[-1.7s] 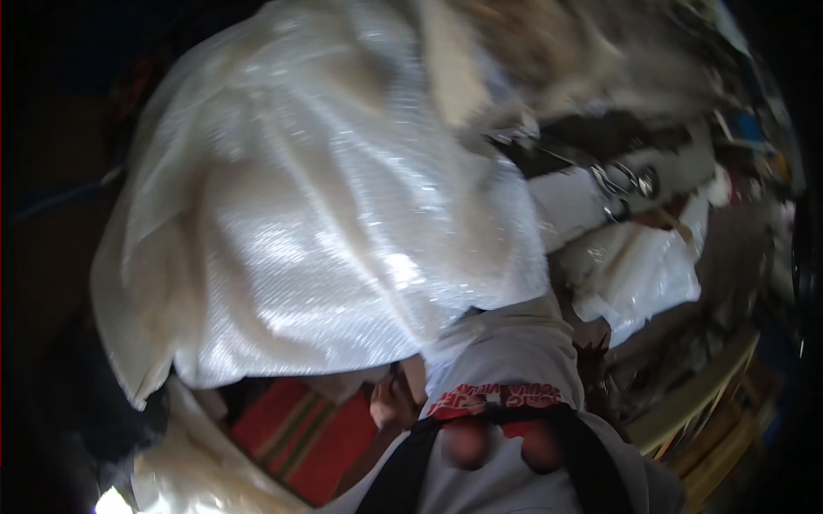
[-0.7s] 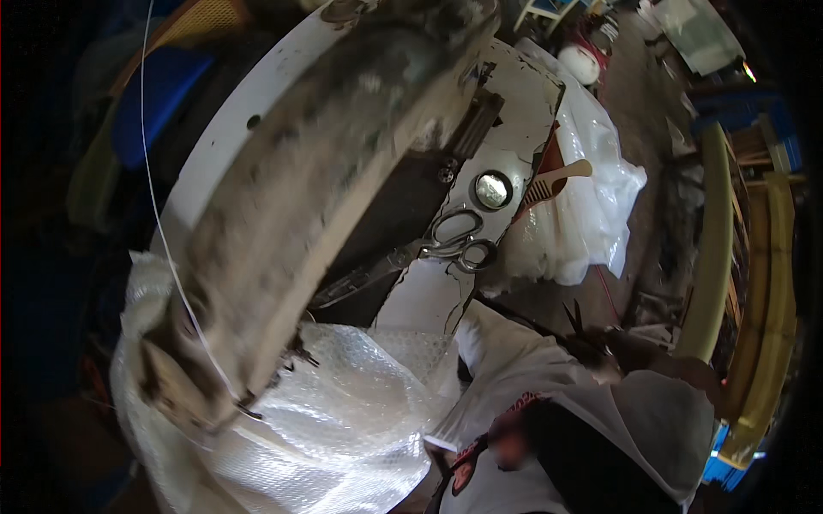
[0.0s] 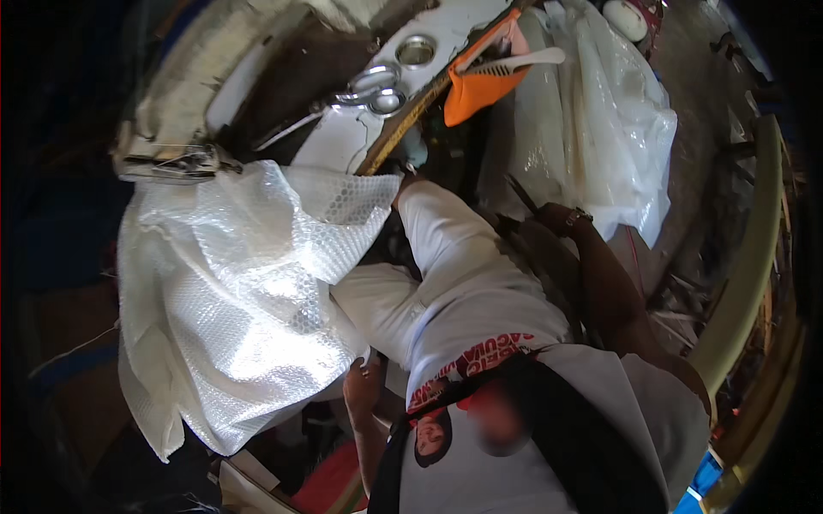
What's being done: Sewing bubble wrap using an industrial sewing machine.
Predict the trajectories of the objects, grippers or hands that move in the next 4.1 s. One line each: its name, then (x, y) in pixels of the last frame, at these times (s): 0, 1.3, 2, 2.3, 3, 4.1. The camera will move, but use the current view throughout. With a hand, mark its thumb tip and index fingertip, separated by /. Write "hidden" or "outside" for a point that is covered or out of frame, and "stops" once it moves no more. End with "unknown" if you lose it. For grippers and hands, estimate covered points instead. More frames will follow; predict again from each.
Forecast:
large bubble wrap sheet: (238, 296) (238, 296) (238, 296) (181, 319) (216, 290) (205, 300)
small dark scissors: (534, 207) (557, 39) outside outside stops
left hand: (377, 365)/(374, 372) (217, 391)/(213, 389) (205, 341)/(187, 350) (190, 398)/(174, 405) (210, 368)/(191, 371) (180, 324)/(148, 330)
right hand: (532, 226)/(532, 225) (567, 59)/(565, 50) (494, 2)/(503, 2) (513, 29)/(511, 17) (413, 202)/(405, 166) (393, 327)/(403, 308)

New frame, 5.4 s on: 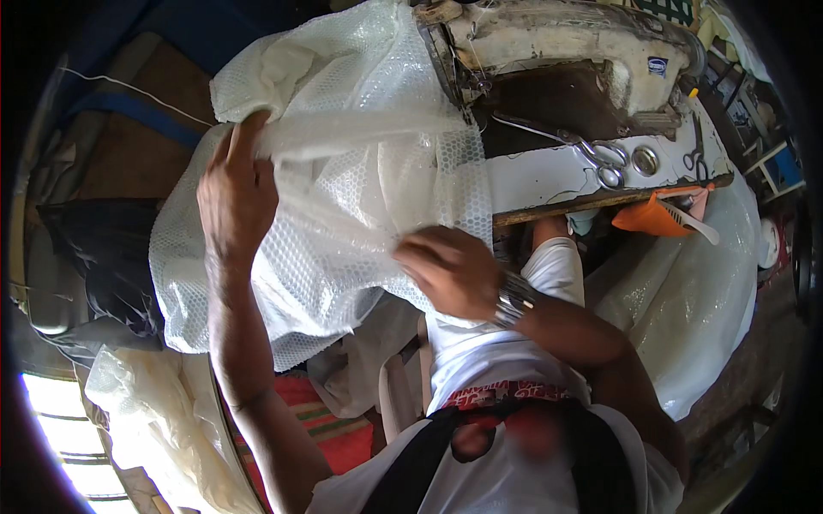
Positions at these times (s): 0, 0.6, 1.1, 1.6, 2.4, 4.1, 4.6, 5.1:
left hand: (262, 163)/(266, 119) (275, 177)/(327, 169) (323, 174)/(321, 158) (358, 167)/(372, 178) (351, 141)/(336, 144) (437, 254)/(417, 248) (466, 261)/(453, 255) (465, 260)/(454, 246)
right hand: (414, 267)/(406, 253) (389, 329)/(396, 328) (457, 265)/(460, 246) (478, 303)/(475, 290) (470, 290)/(476, 291) (454, 297)/(471, 296) (453, 299)/(477, 300) (482, 224)/(464, 191)

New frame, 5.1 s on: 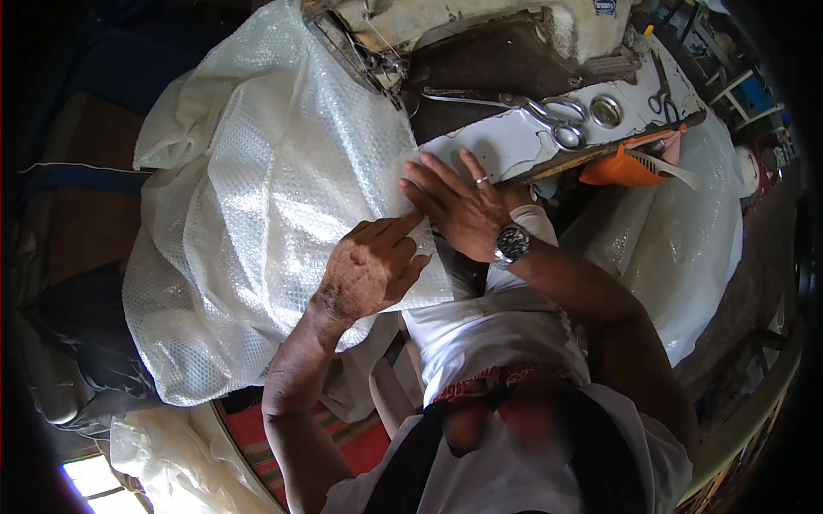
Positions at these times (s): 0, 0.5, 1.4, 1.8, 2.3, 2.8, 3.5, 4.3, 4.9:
large bubble wrap sheet: (276, 206) (272, 197) (266, 201) (267, 199) (264, 199) (265, 196) (269, 193) (274, 189) (274, 199)
left hand: (420, 261)/(404, 247) (413, 153)/(407, 127) (425, 138)/(404, 116) (420, 146)/(405, 118) (419, 146)/(406, 116) (426, 142)/(404, 113) (418, 148)/(393, 117) (414, 146)/(392, 114) (410, 142)/(384, 108)
right hand: (433, 213)/(406, 182) (432, 216)/(413, 193) (466, 196)/(442, 181) (462, 190)/(438, 181) (460, 191)/(439, 180) (440, 124)/(412, 101) (439, 127)/(416, 109) (440, 122)/(412, 102) (453, 141)/(443, 118)

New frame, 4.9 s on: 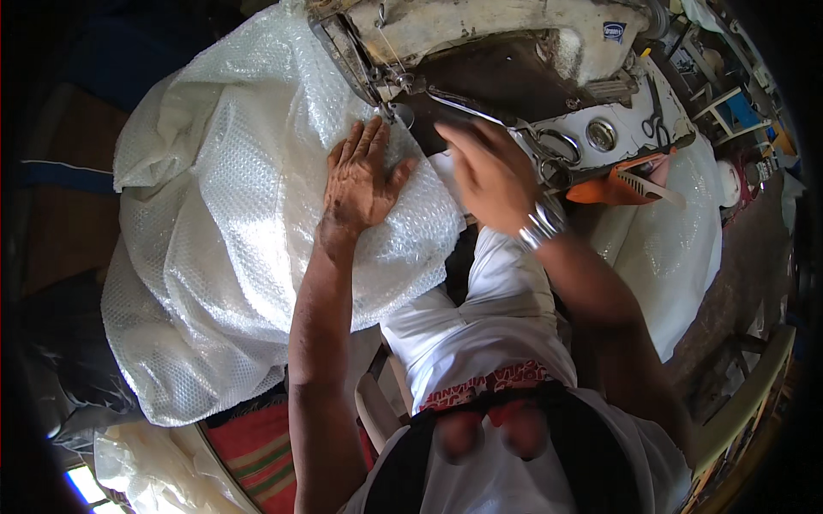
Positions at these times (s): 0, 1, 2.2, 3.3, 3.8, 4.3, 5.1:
large bubble wrap sheet: (264, 218) (299, 220) (255, 220) (259, 212) (260, 206) (260, 209) (258, 215)
left hand: (406, 162)/(380, 125) (401, 233)/(409, 215) (355, 93)/(342, 74) (365, 96)/(362, 76) (357, 87)/(357, 71) (348, 76)/(350, 62) (345, 62)/(342, 54)
right hand: (452, 163)/(443, 139) (443, 296)/(451, 291) (456, 223)/(432, 211) (455, 223)/(440, 212) (451, 206)/(430, 197) (457, 186)/(420, 173) (441, 176)/(407, 154)

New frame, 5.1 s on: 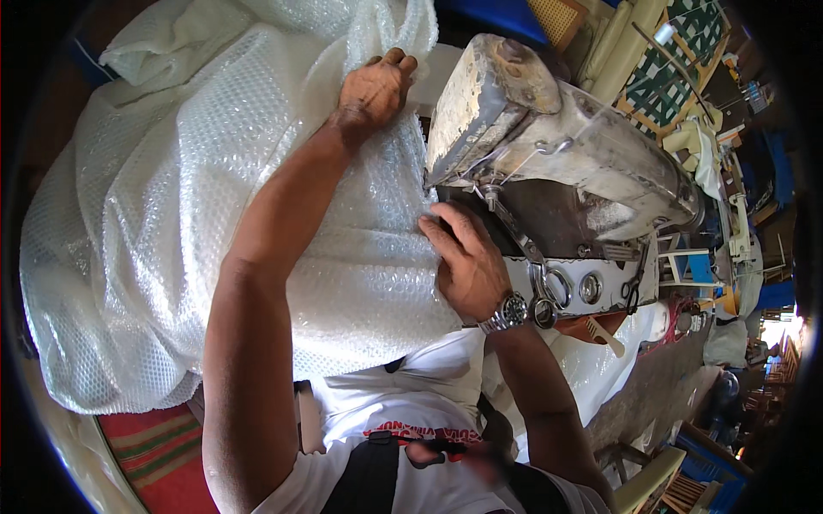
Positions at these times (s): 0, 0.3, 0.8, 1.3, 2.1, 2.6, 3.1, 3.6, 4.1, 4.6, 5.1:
large bubble wrap sheet: (231, 199) (216, 223) (210, 219) (249, 229) (259, 249) (267, 252) (268, 246) (281, 233) (256, 230) (236, 241) (247, 250)
left hand: (407, 81)/(409, 70) (405, 111)/(396, 69) (235, 215)/(196, 189) (197, 266)/(168, 240) (310, 319)/(298, 293) (395, 359)/(385, 347) (408, 361)/(396, 354) (399, 359)/(389, 353) (409, 361)/(399, 354) (416, 361)/(408, 351) (417, 362)/(408, 345)
right hand: (443, 259)/(426, 224) (446, 246)/(426, 217) (450, 239)/(427, 209) (458, 343)/(458, 325) (394, 351)/(391, 329) (382, 358)/(383, 349) (380, 357)/(381, 357) (591, 310)/(602, 287) (567, 301)/(581, 278) (428, 249)/(432, 217) (446, 308)/(428, 280)

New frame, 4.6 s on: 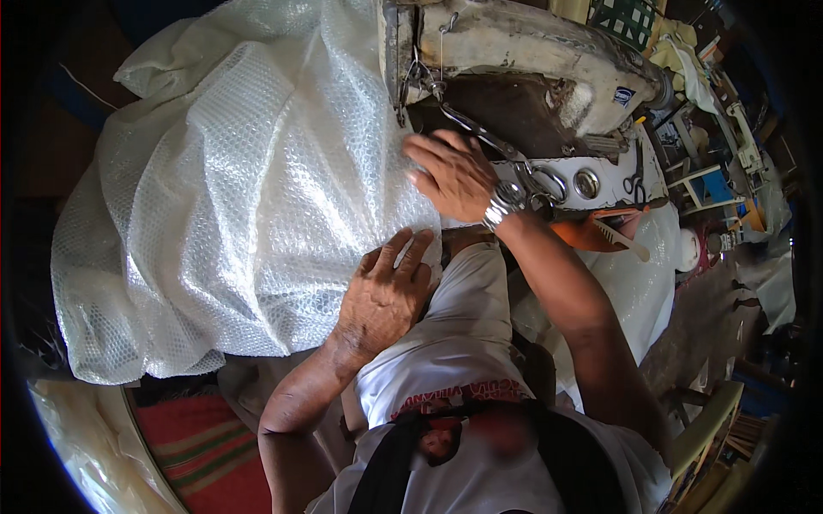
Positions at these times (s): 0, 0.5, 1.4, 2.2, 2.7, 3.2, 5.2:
large bubble wrap sheet: (244, 199) (253, 200) (235, 182) (247, 186) (249, 186) (249, 183) (262, 181)
left hand: (426, 284)/(415, 274) (425, 280)/(412, 263) (372, 92)/(366, 79) (379, 83)/(387, 67) (372, 69)/(380, 54) (367, 49)/(370, 38) (344, 282)/(334, 234)
right hand: (414, 177)/(413, 151) (446, 228)/(420, 203) (439, 244)/(422, 230) (436, 232)/(420, 216) (441, 209)/(418, 188) (428, 180)/(412, 161) (400, 281)/(405, 253)

